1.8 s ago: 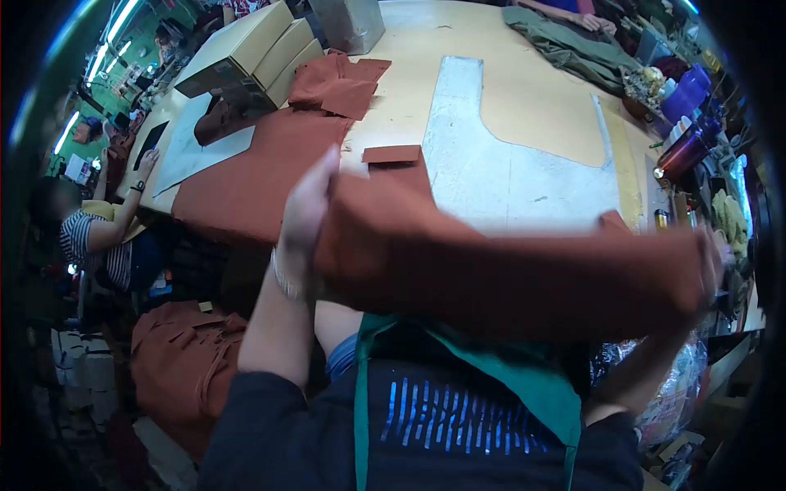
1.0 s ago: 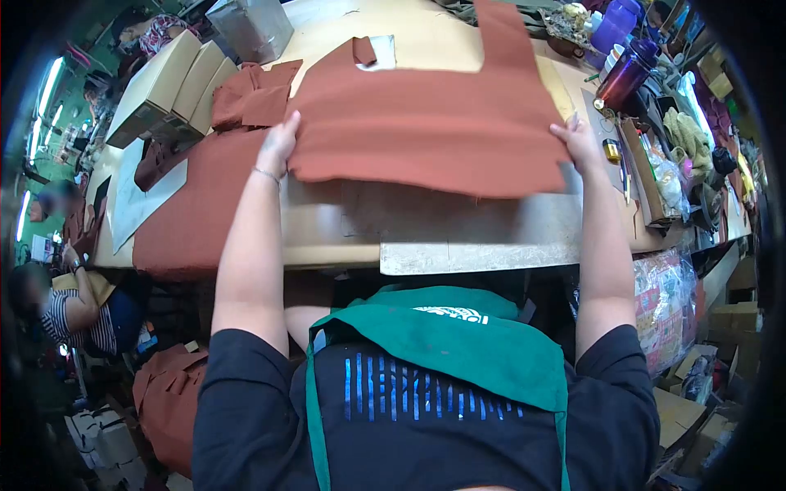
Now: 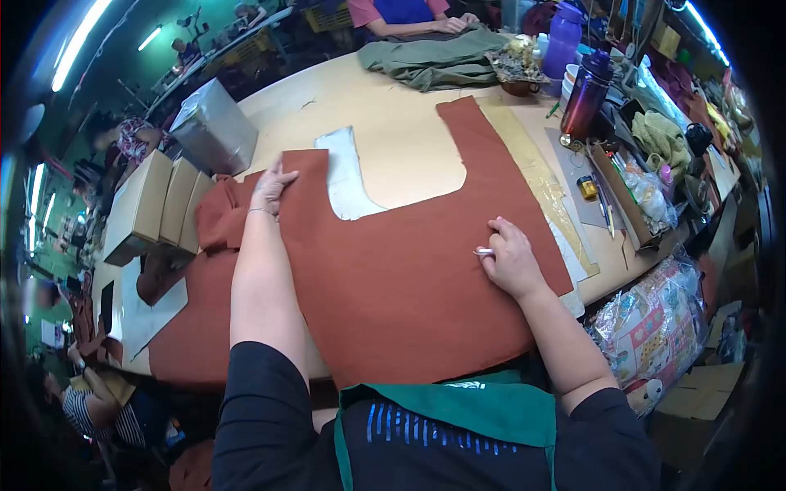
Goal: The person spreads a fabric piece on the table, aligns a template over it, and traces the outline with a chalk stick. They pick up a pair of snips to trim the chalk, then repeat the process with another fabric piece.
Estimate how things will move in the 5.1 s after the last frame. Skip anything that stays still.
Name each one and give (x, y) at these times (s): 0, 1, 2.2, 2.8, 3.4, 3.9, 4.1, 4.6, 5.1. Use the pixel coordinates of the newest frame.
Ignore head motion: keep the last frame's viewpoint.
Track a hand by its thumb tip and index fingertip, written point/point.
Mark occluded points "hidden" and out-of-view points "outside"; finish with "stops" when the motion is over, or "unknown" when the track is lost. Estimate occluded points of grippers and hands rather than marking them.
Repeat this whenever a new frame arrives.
rust-brown fabric piece: (418, 288) (421, 283) (396, 238) (409, 282) (430, 279) (402, 264) (402, 271) (441, 295) (482, 321)
grey template with yellow tape: (540, 196) (543, 203) (544, 133) (572, 131) (596, 154) (586, 145) (579, 137) (616, 168) (566, 226)
white chalk stick: (484, 252) (580, 217) (658, 159) (681, 210) (669, 253) (680, 251) (685, 259) (720, 313) (731, 324)
left hand: (293, 170)/(283, 154) (353, 311)/(332, 274) (400, 284)/(387, 244) (451, 330)/(445, 285) (497, 168)/(475, 144) (486, 273)/(472, 224) (464, 320)/(450, 276) unknown
right hand: (485, 251)/(494, 243) (568, 223)/(581, 226) (632, 139)/(644, 166) (661, 176)/(666, 207) (657, 219)/(657, 250) (666, 213)/(665, 246) (673, 216)/(669, 252) (713, 270)/(706, 306) (711, 307)/(716, 291)

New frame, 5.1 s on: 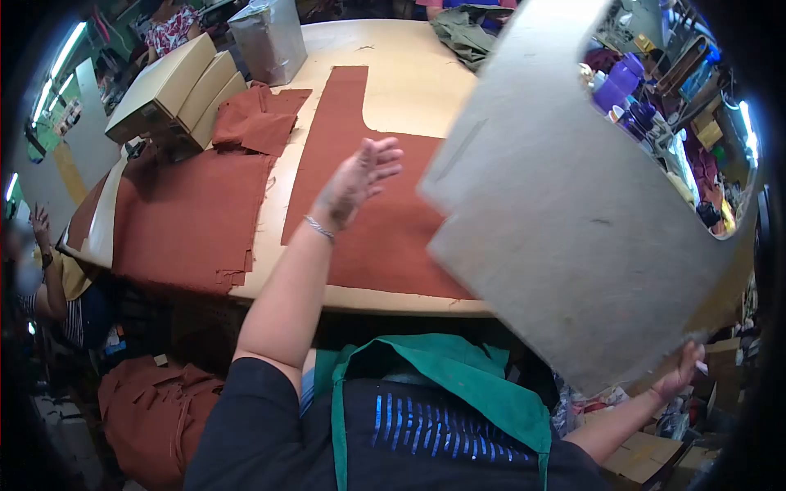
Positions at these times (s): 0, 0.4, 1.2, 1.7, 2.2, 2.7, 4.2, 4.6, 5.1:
grey template with yellow tape: (577, 233) (431, 227) (421, 206) (412, 207) (417, 211) (428, 210) (424, 217) (418, 211) (408, 214)
white chalk stick: (701, 367) (661, 303) (547, 192) (550, 201) (553, 210) (557, 220) (564, 254) (565, 257) (559, 254)
left hand: (370, 143)/(395, 147) (301, 194)/(298, 167) (318, 185)/(298, 161) (321, 189)/(297, 164) (307, 203)/(289, 190) (309, 201)/(294, 186) (285, 239)/(282, 229) (285, 240)/(282, 230) (294, 224)/(278, 189)
right hand: (687, 346)/(693, 335) (557, 225)/(567, 234) (532, 195)/(546, 202) (533, 195)/(548, 202) (543, 216)/(551, 215) (538, 223)/(549, 219) (548, 257)/(556, 246) stops

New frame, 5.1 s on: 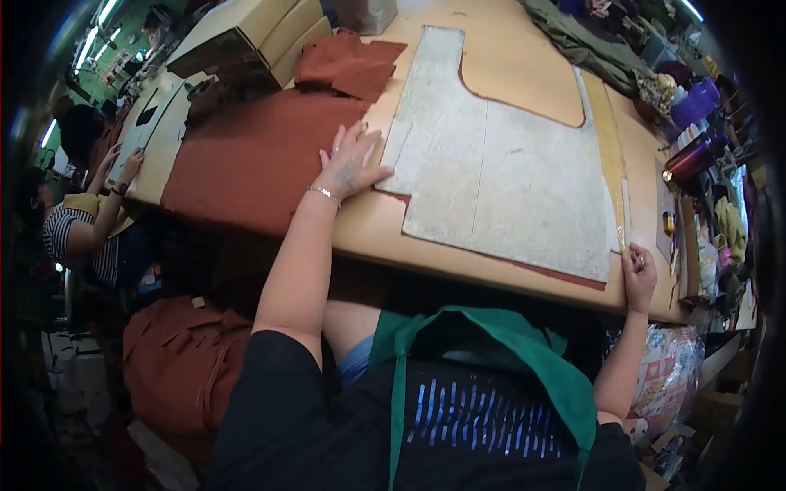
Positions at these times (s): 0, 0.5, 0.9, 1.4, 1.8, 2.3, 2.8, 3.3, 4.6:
white chalk stick: (634, 255) (634, 256) (634, 257) (634, 258) (633, 259) (632, 261) (633, 261) hidden (450, 164)
right hand: (626, 257)/(632, 247) (642, 250)/(644, 260) (625, 252)/(633, 257) (626, 256)/(635, 249) (627, 257)/(636, 249) (627, 256)/(634, 251) (626, 256)/(633, 256) (625, 254)/(631, 249) (447, 178)/(449, 167)

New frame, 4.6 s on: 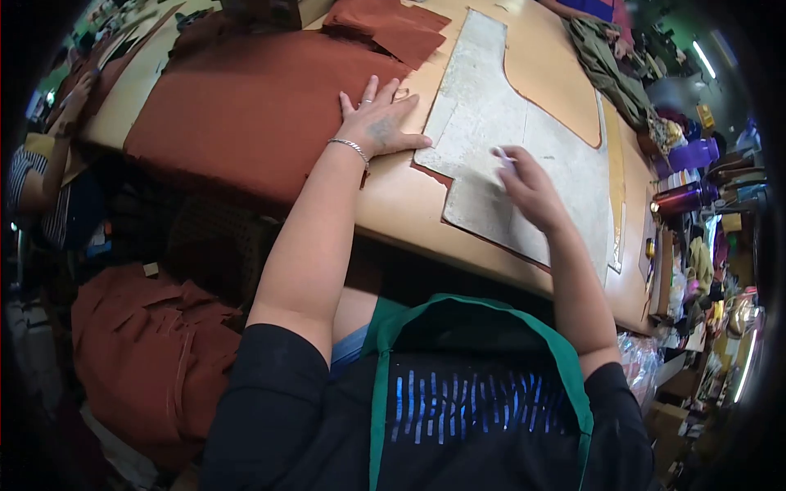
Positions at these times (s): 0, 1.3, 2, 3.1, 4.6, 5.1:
white chalk stick: (505, 158) (438, 160) (494, 233) (635, 296) (604, 252) (609, 282)
right hand: (502, 172)/(500, 160) (436, 163)/(437, 162) (490, 236)/(490, 230) (635, 297)/(635, 292) (611, 294)/(624, 288) (611, 283)/(607, 275)

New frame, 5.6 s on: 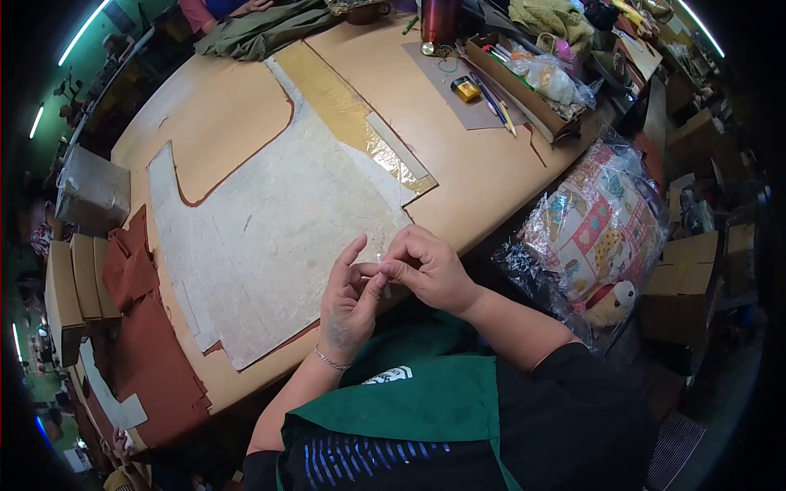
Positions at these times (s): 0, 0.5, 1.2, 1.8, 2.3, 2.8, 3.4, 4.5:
white chalk stick: (381, 265) (383, 267) (360, 262) (303, 264) stops
white and orange plastic bag: (538, 71) (538, 71) (538, 71) (538, 71) (539, 66) (478, 11) (429, 76) (429, 76)
crumpled clear plastic bag: (571, 90) (571, 90) (571, 90) (571, 90) (571, 90) (563, 81) (554, 72) (437, 41)
left hand: (384, 279)/(361, 237) (383, 279)/(365, 238) (358, 273)/(337, 235) (304, 274)/(286, 244) (305, 273)/(288, 245) (304, 273)/(286, 245) (303, 273)/(285, 245) (301, 276)/(281, 248)
right hand: (386, 266)/(390, 269) (385, 261)/(385, 262) (420, 214)/(421, 211) (538, 85)/(512, 56) (548, 57)/(540, 44) outside (553, 97)/(563, 69) (461, 47)/(458, 36)

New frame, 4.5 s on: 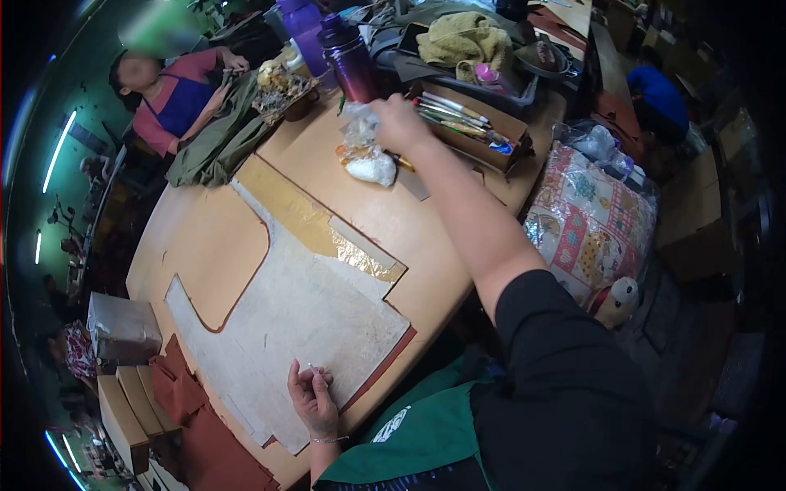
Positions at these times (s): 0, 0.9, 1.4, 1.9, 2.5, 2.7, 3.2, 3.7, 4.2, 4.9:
black thread snips: hidden hidden hidden hidden (449, 83) (436, 95) (449, 88) (473, 90) (489, 75) (363, 304)
left hand: (317, 378)/(295, 361) (319, 376)/(298, 360) (318, 377)/(298, 361) (319, 379)/(298, 362) (318, 378)/(297, 362) (318, 378)/(297, 362) (314, 380)/(293, 363) (301, 380)/(286, 362) (295, 379)/(285, 363) (292, 365)/(290, 346)
right hand: (385, 120)/(379, 109) (478, 135)/(478, 123) (451, 124)/(448, 121) (452, 112)/(449, 110) (459, 109)/(459, 106) (458, 120)/(451, 116) (465, 102)/(470, 99) (480, 108)/(484, 107) (489, 79)/(491, 84) (365, 330)/(352, 320)

